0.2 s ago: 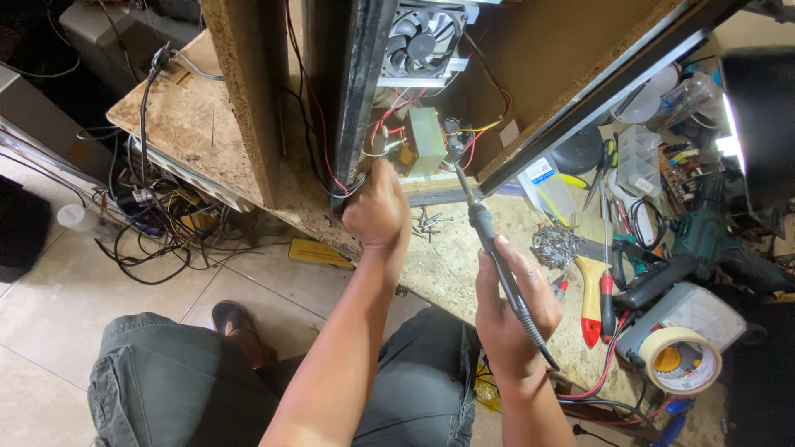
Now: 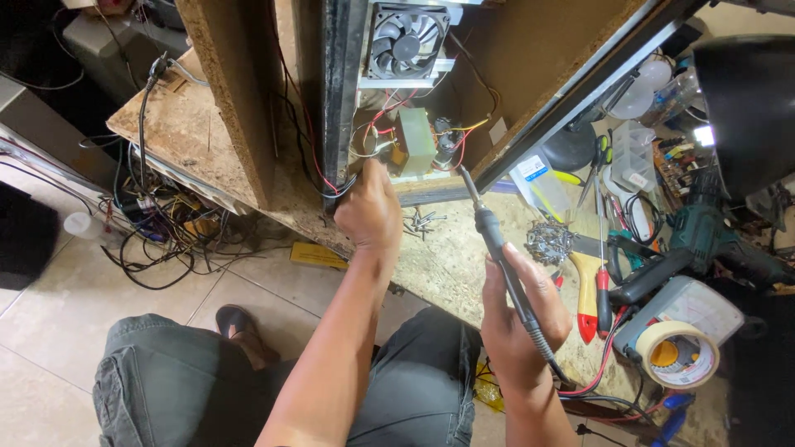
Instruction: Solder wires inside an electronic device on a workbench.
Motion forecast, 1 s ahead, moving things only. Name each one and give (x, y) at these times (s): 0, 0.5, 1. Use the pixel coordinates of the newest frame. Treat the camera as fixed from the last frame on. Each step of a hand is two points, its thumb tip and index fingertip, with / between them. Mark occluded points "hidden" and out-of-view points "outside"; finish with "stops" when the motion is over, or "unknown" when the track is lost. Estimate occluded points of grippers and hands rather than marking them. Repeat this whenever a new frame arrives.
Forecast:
soldering iron with dark handle: (506, 268) (557, 304) (570, 329)
left hand: (374, 161)/(380, 188) (378, 188)/(380, 177) (391, 202)/(379, 181)
right hand: (491, 266)/(508, 250) (546, 317)/(564, 299) (558, 337)/(578, 321)

